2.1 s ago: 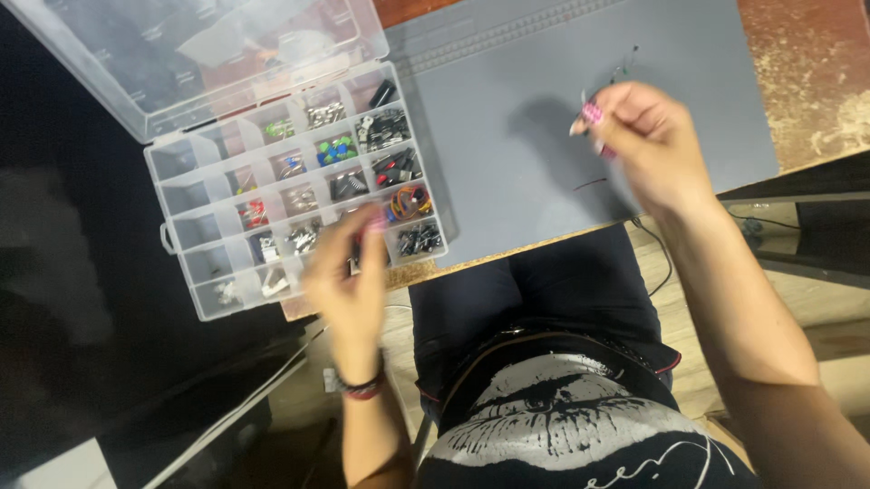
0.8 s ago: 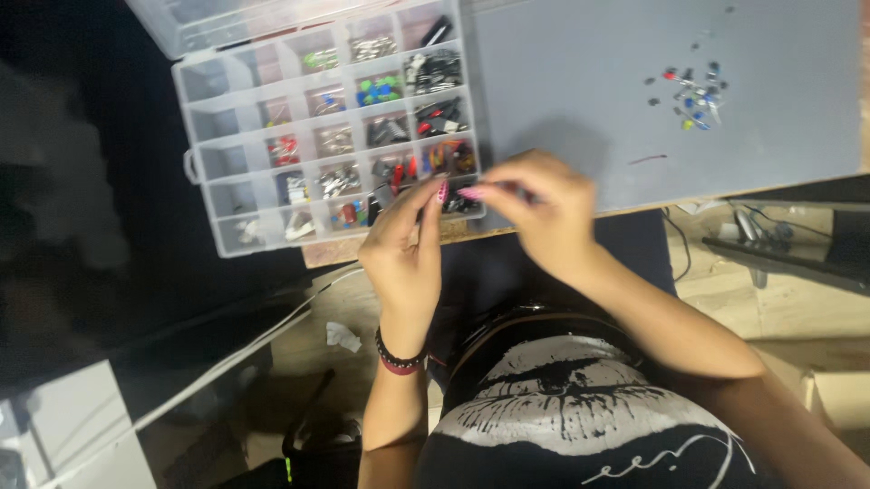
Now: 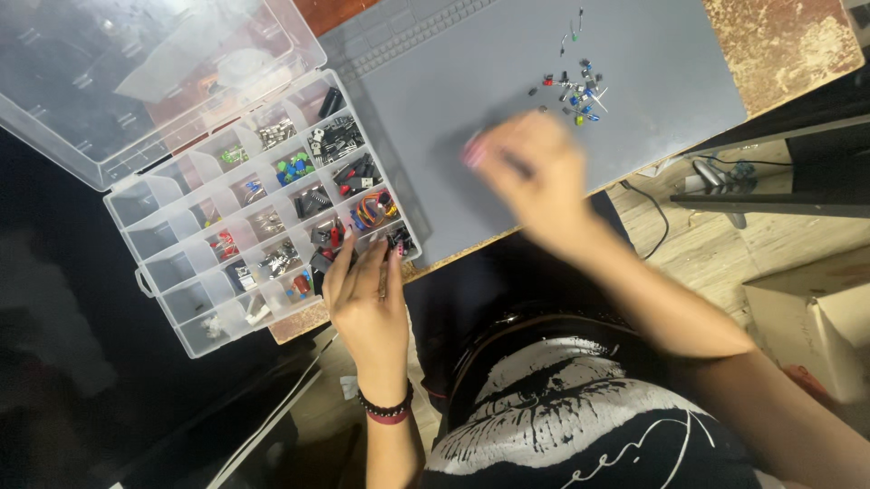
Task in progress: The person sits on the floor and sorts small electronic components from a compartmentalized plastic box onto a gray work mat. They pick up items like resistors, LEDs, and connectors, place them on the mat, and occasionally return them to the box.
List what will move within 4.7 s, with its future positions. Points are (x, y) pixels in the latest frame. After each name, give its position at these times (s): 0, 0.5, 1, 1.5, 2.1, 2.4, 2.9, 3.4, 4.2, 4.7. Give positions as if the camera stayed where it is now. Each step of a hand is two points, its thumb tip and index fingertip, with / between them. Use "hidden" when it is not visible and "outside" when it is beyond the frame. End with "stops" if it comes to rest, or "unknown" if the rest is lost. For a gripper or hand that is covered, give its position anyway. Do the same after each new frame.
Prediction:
green LED: (575, 34) (575, 34) (567, 40) (559, 46) (447, 153) (441, 167) (322, 191) (217, 147) hidden hidden
small black capacitor: (563, 50) (566, 49) (570, 49) (557, 55) (453, 159) (441, 176) (417, 204) (423, 202) (406, 267) (382, 250)
left hand: (395, 249)/(386, 241) (382, 258)/(381, 252) (395, 259)/(397, 252) (399, 249)/(402, 240) (424, 183)/(418, 151) (426, 194)/(416, 177) (310, 212)/(302, 206) (204, 159)/(207, 150) (394, 291)/(379, 276) (378, 254)/(369, 253)
right hand: (469, 151)/(468, 149) (568, 41)/(589, 27) (581, 52)/(578, 46) (561, 50)/(573, 48) (452, 149)/(455, 142) (441, 176)/(444, 157) (423, 203)/(425, 183) (433, 206)/(431, 195) (428, 253)/(435, 259) (490, 214)/(495, 233)

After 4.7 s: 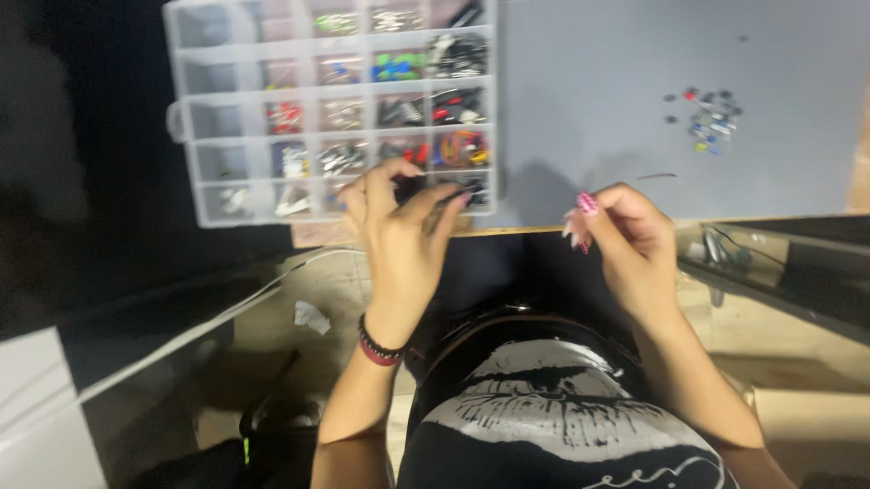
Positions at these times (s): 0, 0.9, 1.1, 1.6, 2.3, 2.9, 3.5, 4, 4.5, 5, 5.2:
clear LED: hidden hidden hidden (707, 88) (592, 142) (565, 156) (396, 133) hidden hidden hidden hidden
long-legged LED: hidden hidden hidden (709, 91) (608, 137) (580, 150) (600, 158) (575, 173) (552, 211) (492, 223) (374, 142)
left hand: (461, 197)/(453, 192) (527, 209)/(525, 206) (526, 209)/(525, 209) (532, 200)/(534, 192) (584, 150)/(604, 135) (560, 174)/(563, 155) (390, 141)/(393, 134) (496, 172)/(493, 165) (540, 224)/(550, 224) (489, 242)/(498, 234) (379, 148)/(374, 141)
right hand: (587, 201)/(581, 222) (694, 119)/(701, 102) (691, 112)/(691, 101) (703, 94)/(721, 86) (597, 144)/(616, 142) (572, 146)/(599, 145) (623, 144)/(651, 147) (604, 152)/(617, 154) (597, 175)/(613, 170) (500, 222)/(501, 220) (552, 195)/(553, 190)

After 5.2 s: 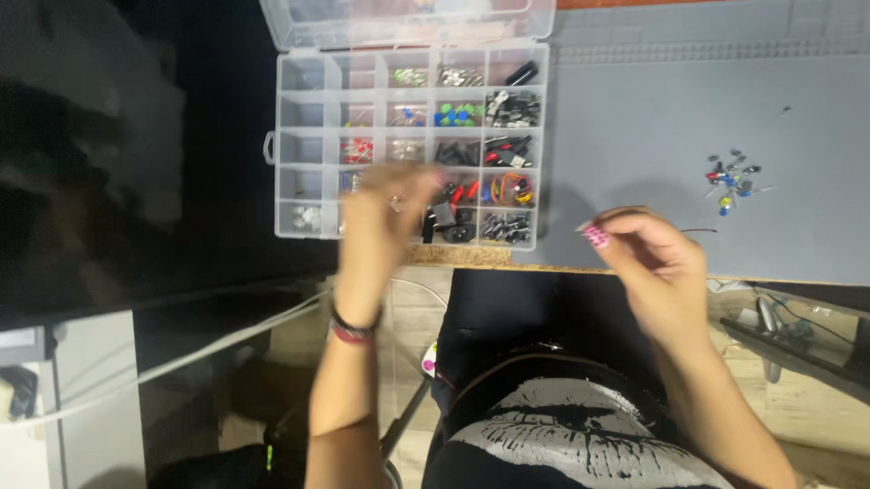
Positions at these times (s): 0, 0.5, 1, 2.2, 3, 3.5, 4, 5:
short red wire: (700, 230) (704, 232) (708, 234) (527, 191) hidden hidden hidden hidden
blue LED: hidden hidden (728, 211) (728, 211) (728, 211) (720, 200) (724, 191) (408, 114)
left hand: (444, 180)/(441, 174) (407, 112)/(402, 97) (520, 189)/(515, 166) (522, 200)/(530, 193) (556, 235)/(557, 223) (589, 248)/(591, 243) (637, 236)/(656, 213) (405, 111)/(407, 107)
right hand: (595, 238)/(597, 234) (787, 224)/(808, 228) (715, 240)/(728, 232) (641, 265)/(604, 305) (723, 217)/(766, 207) (741, 201)/(745, 200) (740, 189)/(737, 194) (713, 213)/(724, 213)

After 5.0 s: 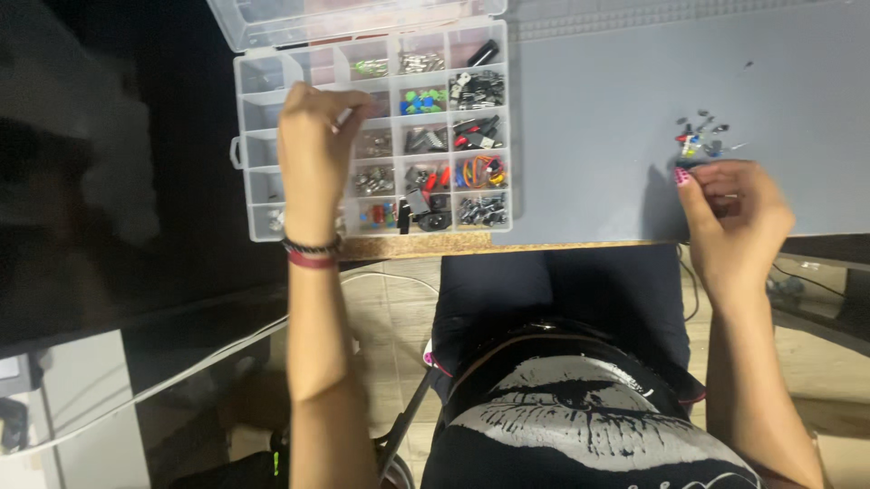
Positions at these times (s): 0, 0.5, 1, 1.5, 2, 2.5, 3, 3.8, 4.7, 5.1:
LED with thin leads: hidden hidden (687, 159) (675, 160) (629, 163) (607, 162) (567, 184) (540, 217) (375, 95) hidden
left hand: (370, 103)/(372, 99) (411, 141)/(407, 122) (478, 192)/(483, 177) (591, 223)/(601, 200) (622, 175)/(633, 153) (603, 176)/(613, 151) (561, 196)/(569, 179) (524, 227)/(537, 215) (374, 96)/(372, 93) (464, 199)/(463, 180)
right hand: (688, 178)/(699, 177) (658, 172)/(707, 166) (689, 163)/(693, 169) (697, 157)/(694, 162) (631, 175)/(621, 175) (618, 177)/(589, 190) (584, 185)/(571, 178) (555, 204)/(538, 199) (767, 159)/(794, 149) (734, 171)/(753, 156)

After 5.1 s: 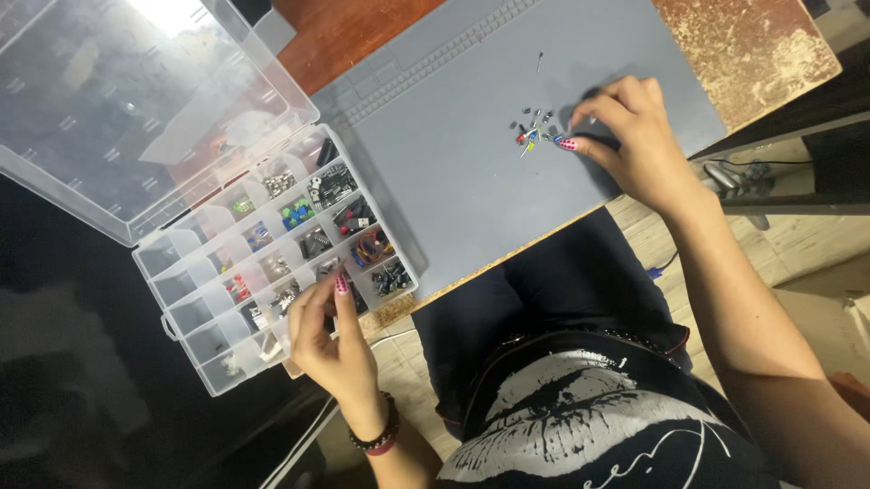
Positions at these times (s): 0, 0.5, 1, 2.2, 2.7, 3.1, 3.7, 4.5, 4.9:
blue LED: (557, 137) (532, 158) (428, 222) (421, 264) (381, 280) (250, 230) hidden hidden hidden
small clear LED: hidden hidden hidden hidden hidden hidden hidden (563, 121) (479, 215)
left hand: (341, 288)/(333, 273) (425, 256)/(414, 230) (426, 228)/(420, 212) (416, 277)/(418, 268) (370, 286)/(374, 273) (250, 228)/(245, 227) (358, 264)/(354, 249) (402, 271)/(407, 256) (446, 259)/(428, 229)
right hand: (569, 145)/(573, 127) (534, 161)/(543, 158) (433, 222)/(435, 242) (425, 253)/(439, 256) (437, 241)/(445, 261) (497, 211)/(508, 219) (555, 135)/(548, 115) (557, 126)/(570, 120) (485, 211)/(479, 221)

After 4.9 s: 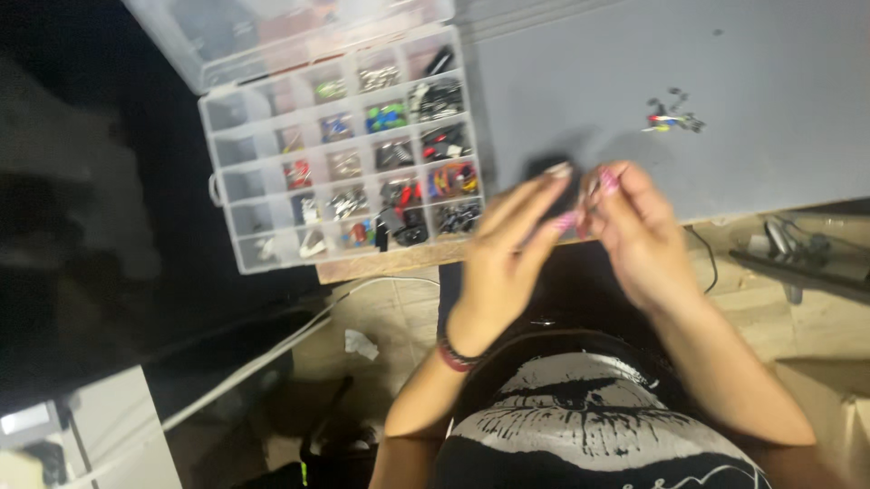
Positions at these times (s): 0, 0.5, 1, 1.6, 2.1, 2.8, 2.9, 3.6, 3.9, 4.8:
small clear LED: (598, 183) (568, 215) (555, 224) (451, 216) (425, 202) (387, 181) (390, 180) hidden hidden hidden
left hand: (567, 216)/(568, 176) (559, 231)/(559, 207) (544, 240)/(543, 222) (448, 224)/(442, 229) (421, 209)/(423, 197) (383, 189)/(383, 175) (386, 185)/(382, 176) (623, 215)/(625, 213) (612, 215)/(617, 213) (580, 221)/(586, 217)
right hand: (608, 181)/(595, 189) (581, 218)/(568, 221) (569, 225)/(554, 224) (614, 206)/(616, 205) (754, 116)/(774, 116) (735, 103)/(749, 102) (735, 104)/(752, 100) (740, 55)/(764, 50) (723, 50)/(733, 37) (655, 97)/(667, 81)

